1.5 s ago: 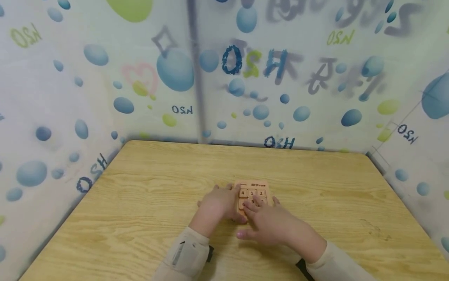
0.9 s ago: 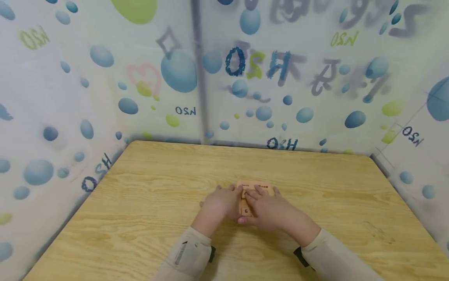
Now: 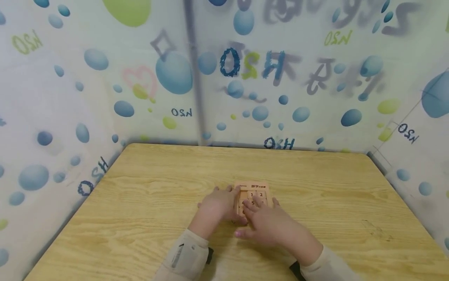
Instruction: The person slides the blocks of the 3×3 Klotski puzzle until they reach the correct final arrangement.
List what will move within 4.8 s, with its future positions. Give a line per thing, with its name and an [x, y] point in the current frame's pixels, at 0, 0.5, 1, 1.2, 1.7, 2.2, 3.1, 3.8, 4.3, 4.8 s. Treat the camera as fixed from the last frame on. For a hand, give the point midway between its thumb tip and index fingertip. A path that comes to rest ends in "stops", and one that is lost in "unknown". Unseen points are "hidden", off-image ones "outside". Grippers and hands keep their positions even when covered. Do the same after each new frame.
right hand: [235, 219] [243, 206] [240, 204] [252, 202] [254, 204] [256, 207] [255, 205] [260, 222] [257, 227] [255, 221]

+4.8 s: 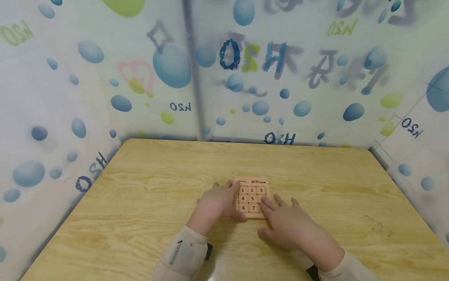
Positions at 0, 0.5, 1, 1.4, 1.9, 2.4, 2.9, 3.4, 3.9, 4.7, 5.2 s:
wooden number 4 tile: [243, 198] [243, 198] [243, 198] [243, 198] [243, 198] [243, 198] [252, 199] [253, 199] [253, 199] [253, 203] [249, 205]
wooden number 5 tile: [253, 198] [253, 198] [253, 198] [253, 198] [254, 201] [254, 209] [253, 209] [252, 209] [252, 209] [243, 204] [243, 204]
wooden number 6 tile: [243, 208] [243, 208] [243, 208] [243, 208] [243, 208] [243, 208] [243, 208] [243, 202] [243, 199] [243, 199] [251, 199]
wooden number 7 tile: [253, 208] [254, 208] [263, 208] stops
right hand: [255, 217] [245, 225] [252, 226] [256, 223] [246, 218] [244, 226] [245, 214] [238, 218] [243, 226] [241, 217] [241, 218]

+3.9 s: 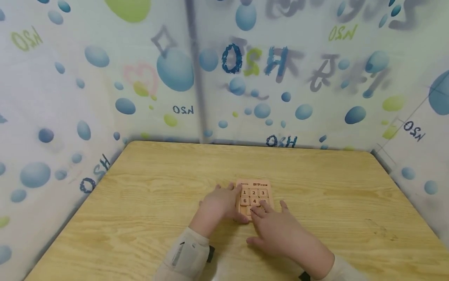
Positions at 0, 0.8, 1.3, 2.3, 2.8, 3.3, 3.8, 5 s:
wooden number 4 tile: [255, 201] [254, 205] [251, 207] [245, 210] [245, 210] [245, 210] [245, 205] [245, 199]
wooden number 5 tile: [254, 211] [245, 206] [245, 206] [245, 206] [245, 206] [253, 202] [249, 202] [249, 202]
wooden number 6 tile: [245, 201] [245, 201] [253, 202] [255, 202] [255, 211] [255, 211] hidden [248, 209]
right hand: [244, 228] [242, 219] [243, 220] [245, 220] [248, 226] [245, 214] [239, 219] [241, 227]

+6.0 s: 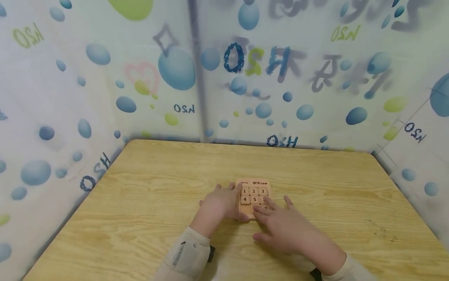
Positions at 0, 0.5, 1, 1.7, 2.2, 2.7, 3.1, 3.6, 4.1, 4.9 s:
wooden number 4 tile: [245, 199] [245, 199] [245, 208] stops
wooden number 7 tile: [266, 208] [266, 208] hidden hidden hidden [264, 208] [263, 201] [254, 198] stops
wooden number 8 tile: [264, 200] [264, 200] [264, 200] [264, 200] [255, 199] [254, 199] [254, 199] [254, 199] [255, 208] [254, 208]
right hand: [248, 225] [252, 223] [239, 221] [248, 211] [247, 215] [255, 225] [253, 217] [251, 220] [247, 222] [252, 220]

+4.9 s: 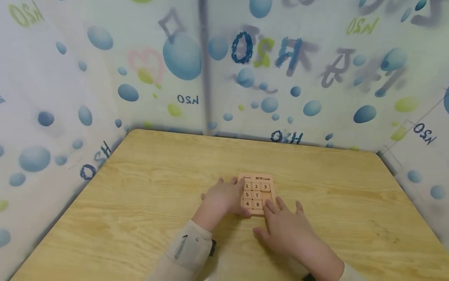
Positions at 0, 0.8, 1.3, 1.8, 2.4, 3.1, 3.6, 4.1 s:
wooden number 5 tile: [247, 194] [247, 194] [247, 194] [250, 197] [257, 196] stops
wooden number 7 tile: [257, 195] [257, 195] [260, 206] hidden hidden hidden [258, 206] hidden
wooden number 8 tile: [257, 205] [268, 205] hidden hidden hidden hidden [268, 205] hidden
right hand: [255, 217] [257, 217] [249, 218] [241, 210] [243, 217] [244, 210] [252, 221] unknown

